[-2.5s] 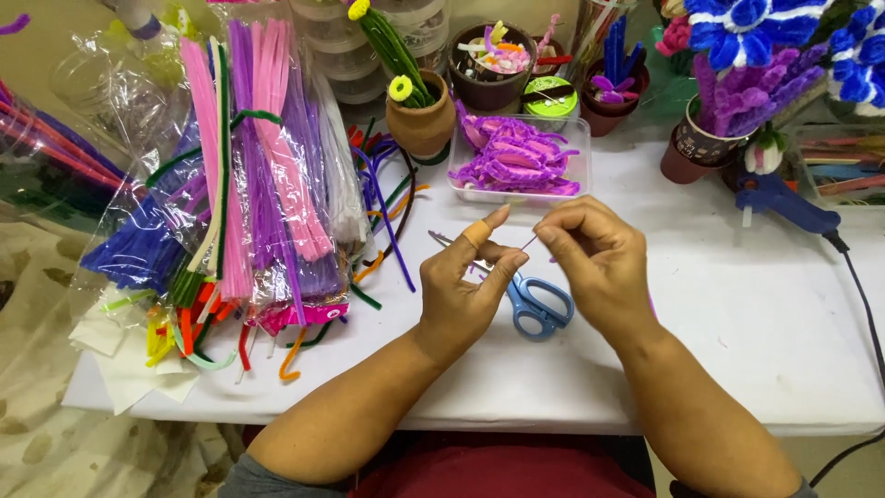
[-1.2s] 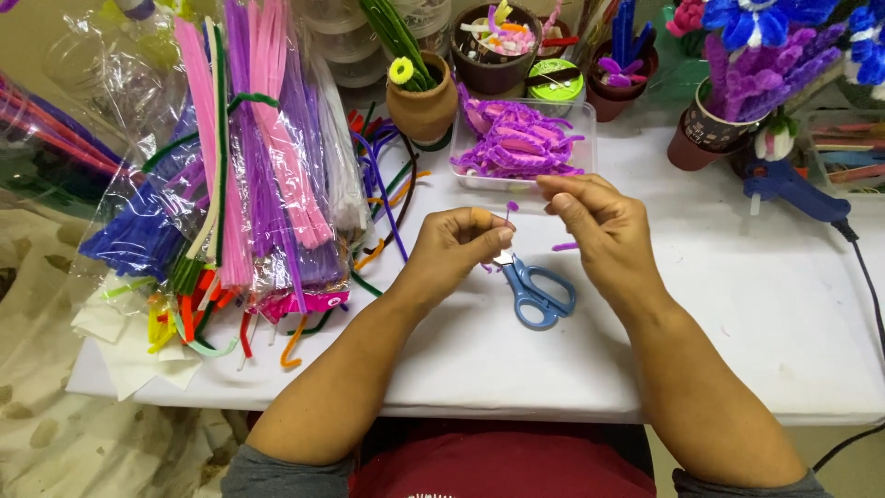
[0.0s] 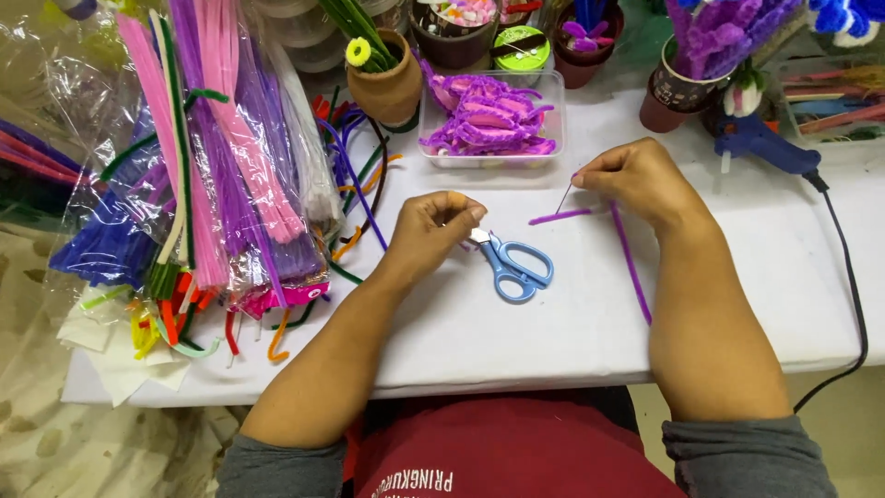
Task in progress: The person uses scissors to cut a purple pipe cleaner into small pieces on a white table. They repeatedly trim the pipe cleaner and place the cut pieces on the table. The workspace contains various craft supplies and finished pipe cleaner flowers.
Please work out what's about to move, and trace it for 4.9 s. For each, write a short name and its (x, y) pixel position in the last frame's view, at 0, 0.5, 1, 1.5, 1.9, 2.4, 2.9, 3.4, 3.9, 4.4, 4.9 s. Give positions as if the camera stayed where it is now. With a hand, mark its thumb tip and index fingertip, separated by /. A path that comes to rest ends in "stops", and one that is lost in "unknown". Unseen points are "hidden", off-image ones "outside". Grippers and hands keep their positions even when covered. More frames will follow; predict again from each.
short purple pipe cleaner: (560, 216) (566, 216) (557, 176) (494, 181) (505, 146) (482, 156) (480, 166) (493, 178) (498, 177) (506, 170) (500, 169)
left hand: (485, 217)/(485, 212) (459, 191)/(459, 184) (468, 210)/(470, 205) (492, 213)/(497, 220) (466, 180)/(481, 190) (479, 198)/(477, 200) (487, 200)/(485, 193) (485, 199)/(485, 199) (492, 196)/(488, 200) (498, 200)/(501, 200) (491, 197)/(489, 200)
right hand: (582, 183)/(574, 179) (591, 218)/(587, 207) (579, 203)/(567, 206) (509, 219)/(497, 205) (538, 193)/(532, 172) (519, 191)/(512, 180) (516, 195)/(513, 191) (513, 203)/(507, 194) (517, 195)/(512, 199) (523, 187)/(518, 192) (513, 192)/(513, 196)

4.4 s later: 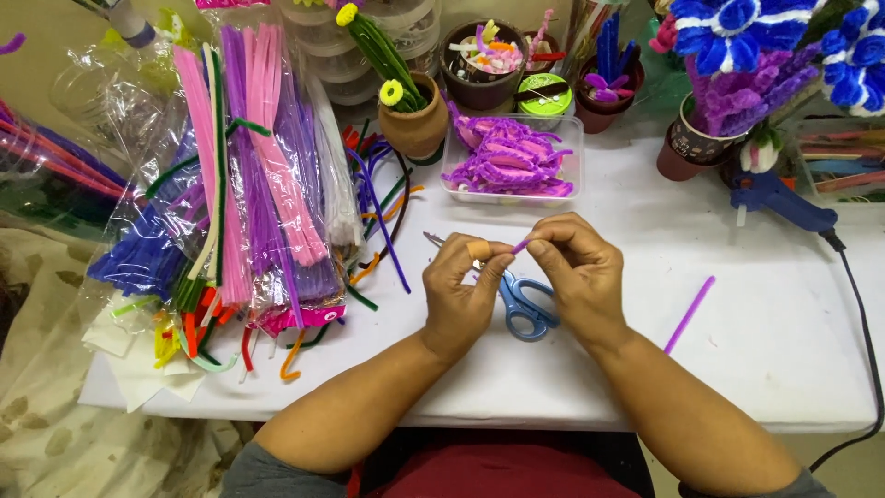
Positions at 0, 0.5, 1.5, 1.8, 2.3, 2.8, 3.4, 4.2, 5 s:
short purple pipe cleaner: (519, 248) (514, 248) (518, 252) (511, 247) (516, 245) (490, 234) (501, 234) (486, 213) (444, 188)
left hand: (510, 251)/(513, 250) (504, 246)/(501, 249) (512, 253)/(513, 255) (502, 248)/(506, 252) (505, 251)/(503, 244) (506, 247)/(508, 246) (517, 266)/(514, 260) (489, 244)/(493, 246) (455, 219)/(459, 222)
right hand: (535, 238)/(530, 243) (525, 242)/(525, 246) (532, 238)/(529, 249) (536, 232)/(532, 237) (527, 240)/(526, 240) (514, 251)/(518, 249) (510, 250)/(509, 247) (708, 144)/(724, 120) (532, 330)/(531, 307)

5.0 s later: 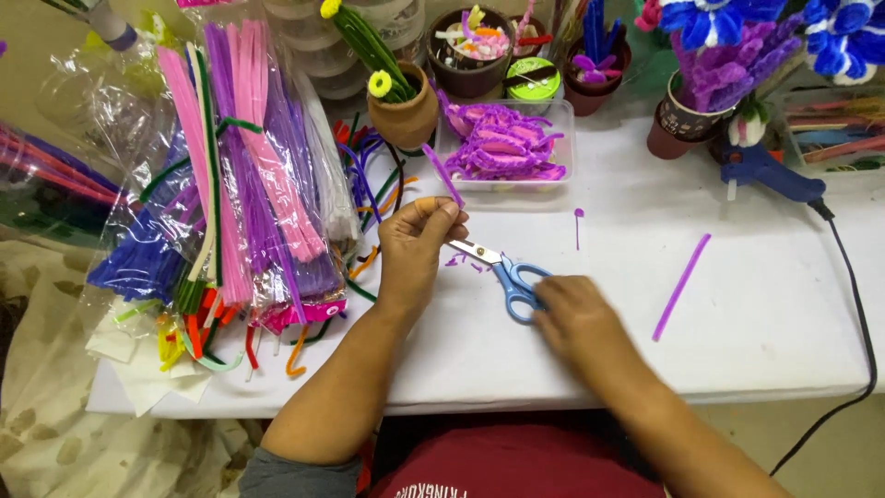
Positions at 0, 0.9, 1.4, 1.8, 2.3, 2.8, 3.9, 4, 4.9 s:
short purple pipe cleaner: (442, 174) (435, 164) (484, 226) (481, 228) (480, 228) (480, 230) (476, 232) (475, 231) (469, 230)
blue-handled scissors: (506, 273) (540, 331) (527, 341) (519, 338) stops
left hand: (455, 205)/(459, 207) (445, 205)/(450, 207) (488, 264)/(491, 262) (485, 264)/(490, 266) (483, 265)/(488, 268) (487, 268)/(489, 269) (482, 264)/(483, 269) (482, 264)/(485, 267) (477, 259)/(482, 267)
right hand: (536, 312)/(534, 289) (541, 399)/(542, 379) (535, 401)/(536, 390) (528, 403)/(533, 388) (527, 401)/(537, 392) (527, 403)/(541, 395) (532, 413)/(549, 400) stops

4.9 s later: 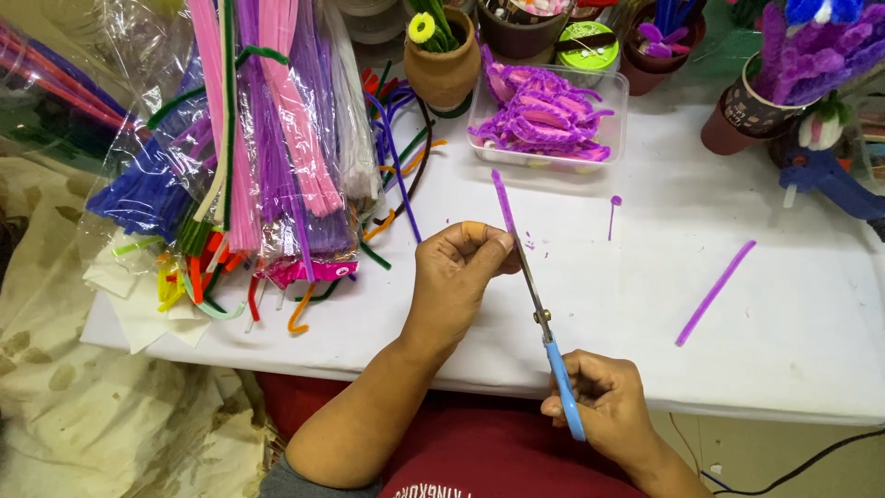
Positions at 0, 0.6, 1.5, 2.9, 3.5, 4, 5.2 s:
short purple pipe cleaner: (503, 205) (500, 204) (505, 214) (500, 228) (504, 236) (505, 237) (509, 245)

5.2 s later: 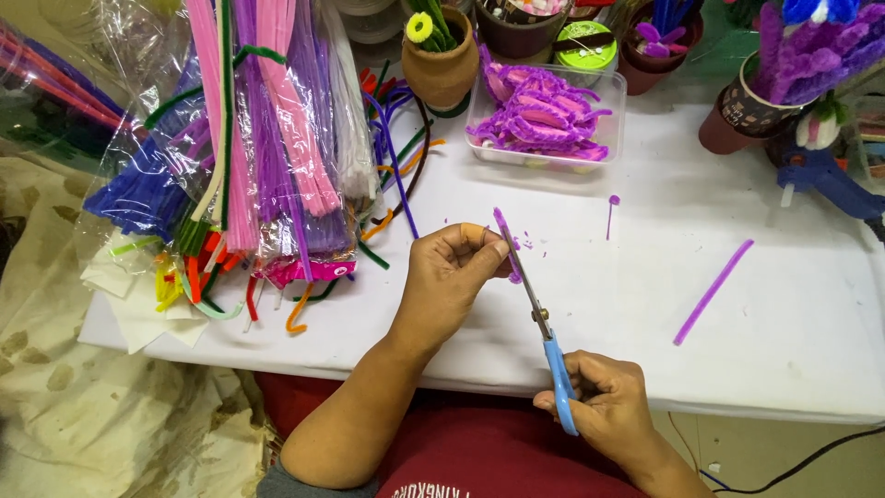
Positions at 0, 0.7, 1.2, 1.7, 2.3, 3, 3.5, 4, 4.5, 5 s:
left hand: (507, 245)/(510, 252) (505, 247)/(504, 253) (490, 232)/(495, 231) (508, 258)/(499, 240) (510, 264)/(498, 222) (514, 267)/(509, 219) (514, 265)/(511, 216) (517, 270)/(523, 228) (508, 268)/(508, 212) (510, 271)/(512, 219)

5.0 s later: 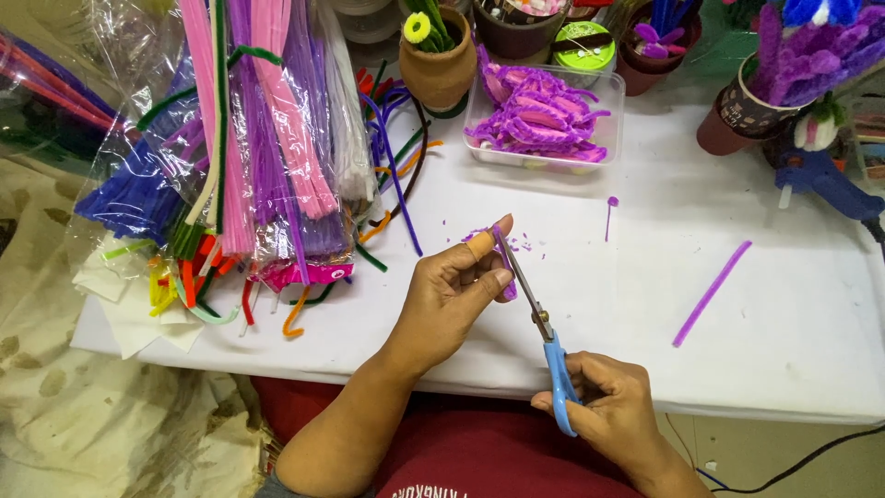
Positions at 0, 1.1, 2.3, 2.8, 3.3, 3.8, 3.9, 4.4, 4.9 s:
short purple pipe cleaner: (503, 261) (503, 269) (504, 278) (500, 280) (498, 279) (498, 279) (498, 279) (510, 294) (515, 303)
blue-handled scissors: (548, 333) (547, 340) (546, 342) (545, 343) (545, 341) (544, 341) (543, 340) (548, 284) (543, 272)
left hand: (508, 273)/(510, 221) (498, 266)/(487, 195) (497, 266)/(479, 194) (493, 265)/(476, 193) (493, 264)/(476, 195) (494, 265)/(477, 197) (494, 265)/(477, 197) (505, 285)/(516, 250) (513, 302)/(513, 239)
right hand: (531, 400)/(553, 386) (531, 408)/(556, 393) (532, 410)/(554, 396) (533, 410)/(554, 396) (533, 406)/(553, 391) (531, 408)/(554, 398) (532, 408)/(554, 397) (547, 346)/(535, 332) (527, 333)/(530, 319)

